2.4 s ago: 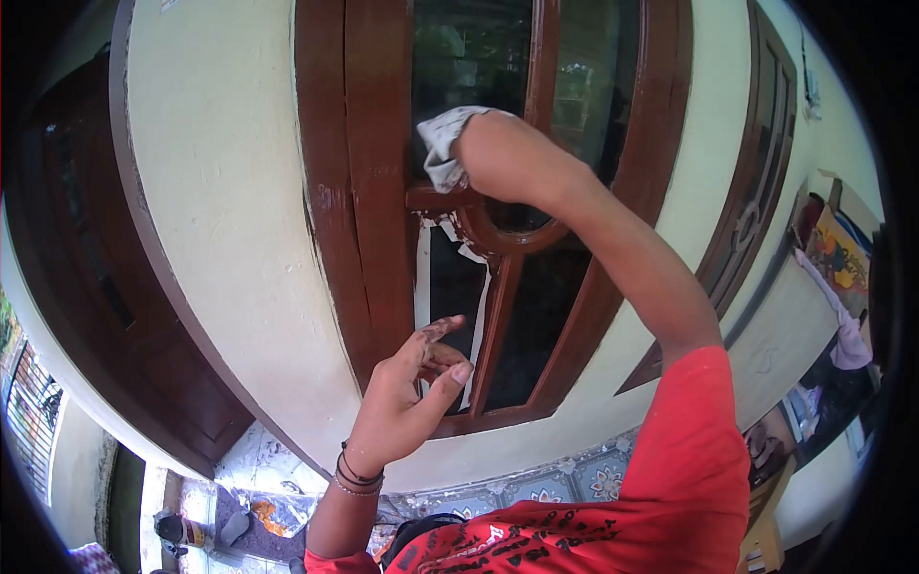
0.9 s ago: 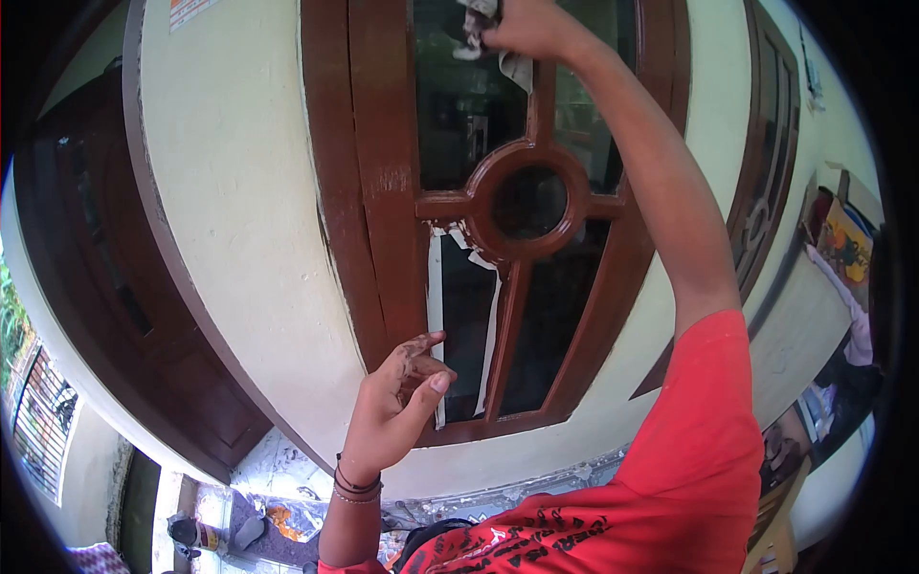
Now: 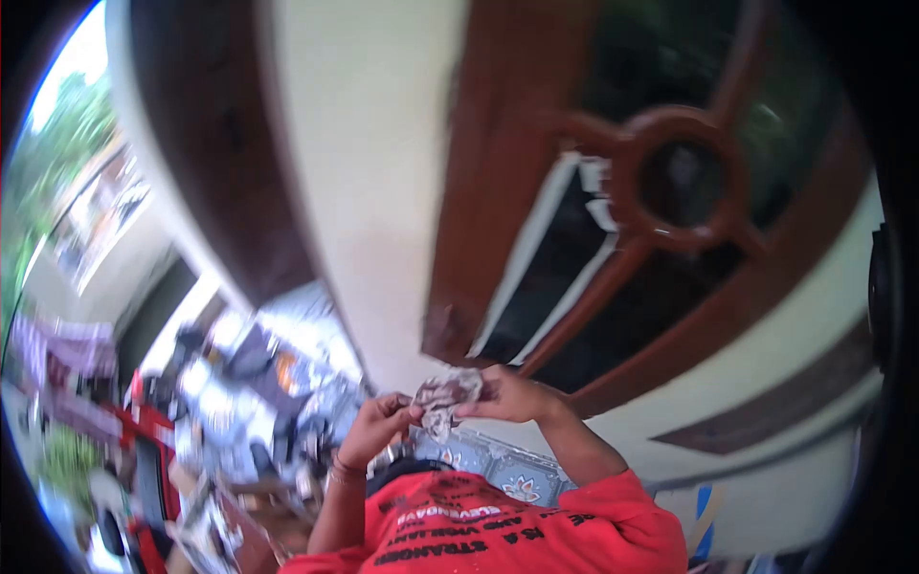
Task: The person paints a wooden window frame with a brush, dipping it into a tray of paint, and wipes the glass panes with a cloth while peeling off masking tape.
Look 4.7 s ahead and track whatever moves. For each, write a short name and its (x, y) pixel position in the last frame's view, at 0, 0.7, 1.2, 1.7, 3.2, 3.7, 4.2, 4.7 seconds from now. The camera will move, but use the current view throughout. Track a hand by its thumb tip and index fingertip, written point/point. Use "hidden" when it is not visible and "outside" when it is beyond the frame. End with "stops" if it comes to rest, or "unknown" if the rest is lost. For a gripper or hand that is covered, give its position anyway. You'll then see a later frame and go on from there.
stained white cloth: (444, 396) outside hidden hidden hidden hidden hidden hidden
paint tray with brown paint: hidden (243, 572) (243, 572) (230, 571) (164, 445) (177, 469) (170, 463) (160, 470)
small paintbrush with red-tipped handle: hidden (283, 559) (283, 559) (271, 548) (249, 538) outside hidden hidden
left hand: (417, 410)/(422, 411) outside outside outside/(300, 572) (275, 509)/(257, 511) (285, 521)/(264, 525) (274, 522)/(255, 521) (264, 529)/(246, 525)
right hand: (460, 413)/(461, 398) (403, 420)/(393, 423) (333, 477)/(327, 471) (266, 544)/(256, 513) (242, 536)/(248, 525) outside unknown

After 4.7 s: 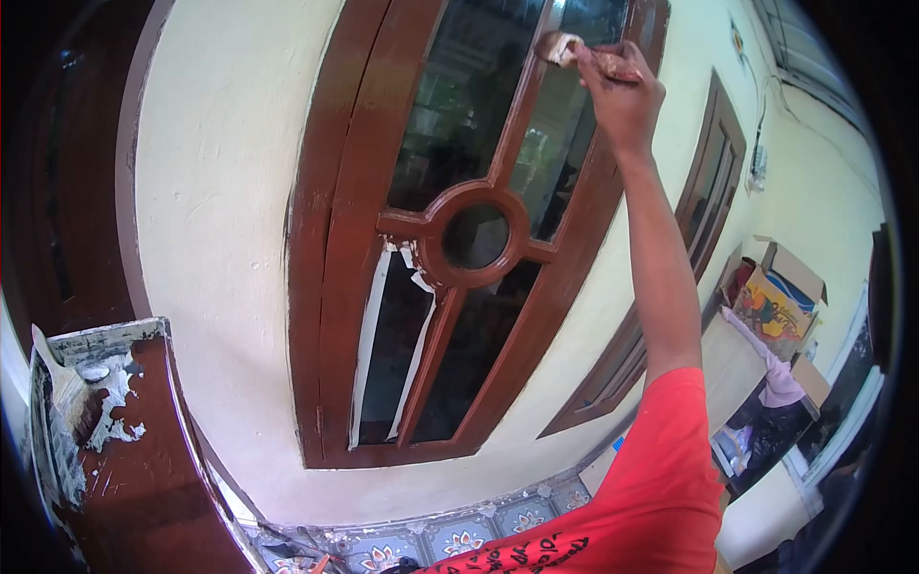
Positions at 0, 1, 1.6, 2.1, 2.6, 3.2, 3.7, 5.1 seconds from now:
small paintbrush with red-tipped handle: (582, 56) (559, 87) (537, 135) (528, 175) (537, 213) (487, 197) (495, 187) (524, 172)
left hand: (229, 572)/(210, 572) (221, 573)/(202, 573) (220, 572)/outside (217, 573)/outside outside outside outside (207, 572)/(184, 570)
right hand: (572, 48)/(594, 53) (549, 85)/(572, 87) (528, 136)/(551, 133) (516, 175)/(540, 172) (523, 217)/(542, 206) (472, 192)/(478, 198) (485, 173)/(490, 183) (521, 160)/(527, 170)

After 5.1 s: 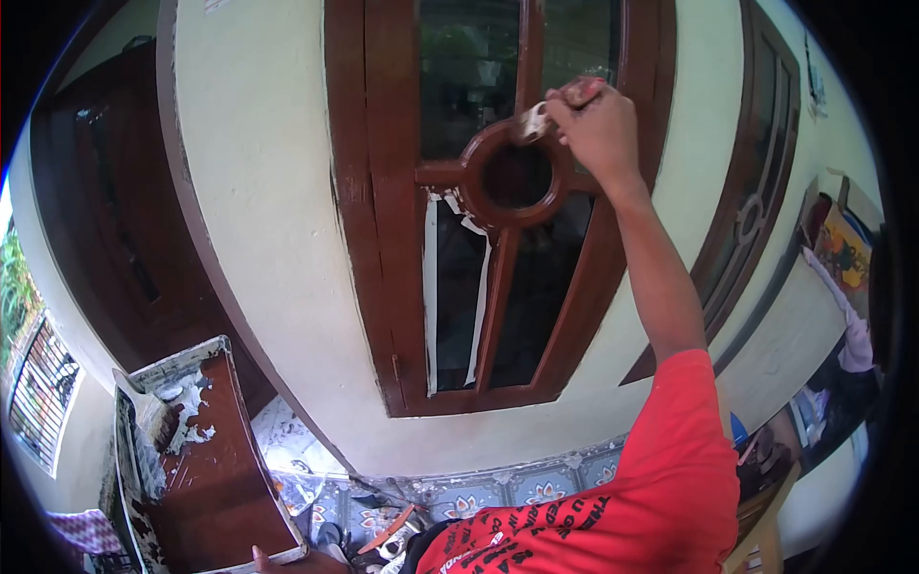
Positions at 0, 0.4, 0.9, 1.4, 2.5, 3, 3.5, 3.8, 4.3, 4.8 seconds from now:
paint tray with brown paint: (198, 462) (195, 465) (183, 465) (189, 471) outside outside (258, 552) (243, 501) outside outside
small paintbrush with red-tipped handle: (550, 113) (464, 303) (246, 459) (234, 498) (278, 556) stops
left hand: (275, 542)/(256, 542) (271, 551)/(242, 554) (256, 569)/(224, 570) outside outside outside outside/(328, 568) outside outside outside
right hand: (551, 95)/(562, 104) (471, 294)/(469, 287) (253, 466)/(259, 470) (237, 513)/(238, 499) (350, 564)/(346, 562) (315, 552)/(313, 553) (311, 526)/(305, 527) (305, 490)/(296, 486) (321, 564)/(313, 559) (316, 572)/(314, 570)

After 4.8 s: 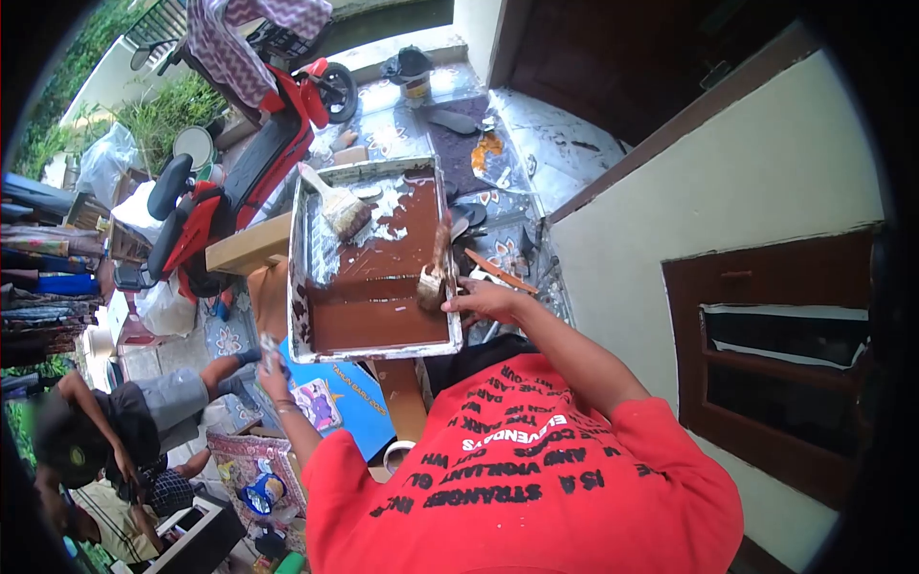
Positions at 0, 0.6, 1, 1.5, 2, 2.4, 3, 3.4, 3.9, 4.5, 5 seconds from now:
stained white cloth: (269, 353) (412, 227) (662, 228) (821, 406) hidden hidden hidden hidden (825, 430) hidden hidden
paint tray with brown paint: (373, 258) (436, 216) (436, 216) (436, 216) (436, 216) (436, 216) (436, 216) (436, 216) (436, 216) hidden hidden
left hand: (272, 351)/(271, 353) (410, 254)/(400, 239) (636, 259)/(631, 237) (808, 395)/(797, 395) (796, 382)/(796, 368) (788, 364)/(783, 355) (781, 342)/(776, 335) (779, 354)/(776, 343) (786, 438)/(804, 393) unknown
right hand: (443, 308)/(437, 289) (473, 257)/(466, 243) (695, 225)/(684, 212) (840, 420)/(846, 392) unknown

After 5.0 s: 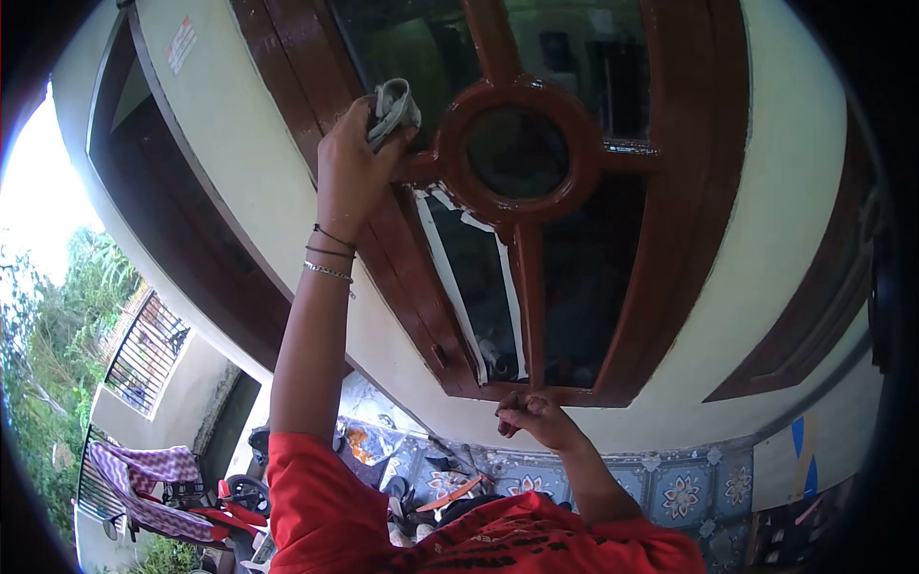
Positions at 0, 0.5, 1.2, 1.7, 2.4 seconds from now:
stained white cloth: (392, 112) (407, 111) (403, 224) (402, 310) (408, 155)
left hand: (412, 131)/(390, 108) (420, 138)/(402, 103) (400, 238)/(407, 214) (419, 255)/(424, 233) (404, 141)/(408, 127)
right hand: (503, 412)/(498, 413) (503, 407)/(499, 408) (487, 244)/(487, 220) (438, 253)/(435, 243) (532, 321)/(524, 316)

